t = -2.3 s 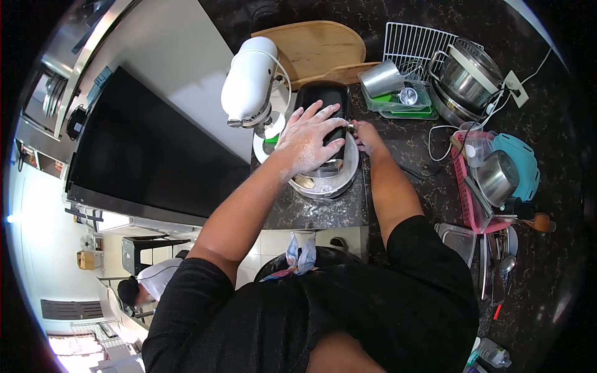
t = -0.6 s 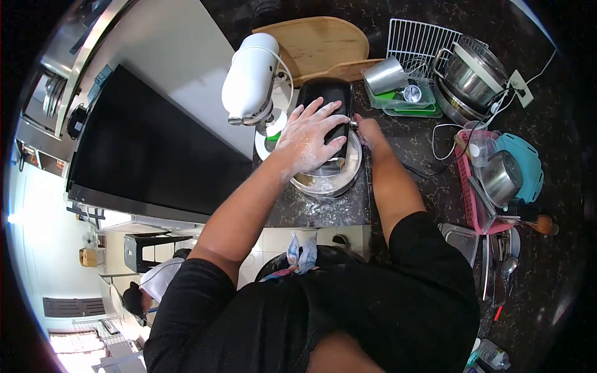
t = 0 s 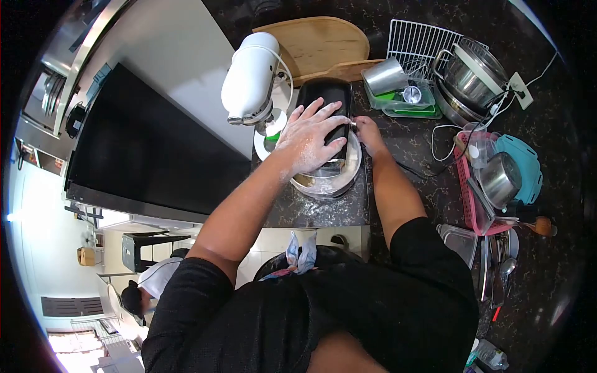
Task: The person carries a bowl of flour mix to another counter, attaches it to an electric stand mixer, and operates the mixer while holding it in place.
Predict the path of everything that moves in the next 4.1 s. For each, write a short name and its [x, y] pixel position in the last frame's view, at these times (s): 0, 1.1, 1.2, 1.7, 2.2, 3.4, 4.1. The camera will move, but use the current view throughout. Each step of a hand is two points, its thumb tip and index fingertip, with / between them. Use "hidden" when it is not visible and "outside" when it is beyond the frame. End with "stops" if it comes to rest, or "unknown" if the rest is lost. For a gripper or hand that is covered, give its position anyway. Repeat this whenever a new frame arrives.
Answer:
black stand mixer head: [325, 118] [325, 118] [325, 118] [325, 118] [325, 118] [305, 137] [307, 131]
clear plastic splash guard: [326, 166] [326, 166] [326, 166] [326, 166] [326, 168] [227, 224] [248, 201]
left hand: [342, 142]/[344, 120] [350, 124]/[345, 95] [350, 124]/[345, 95] unknown
right hand: [356, 117]/[352, 119] [358, 120]/[351, 123] [356, 118]/[351, 121] [355, 117]/[352, 121] [359, 145]/[355, 146] [297, 187]/[299, 184] [324, 181]/[327, 185]

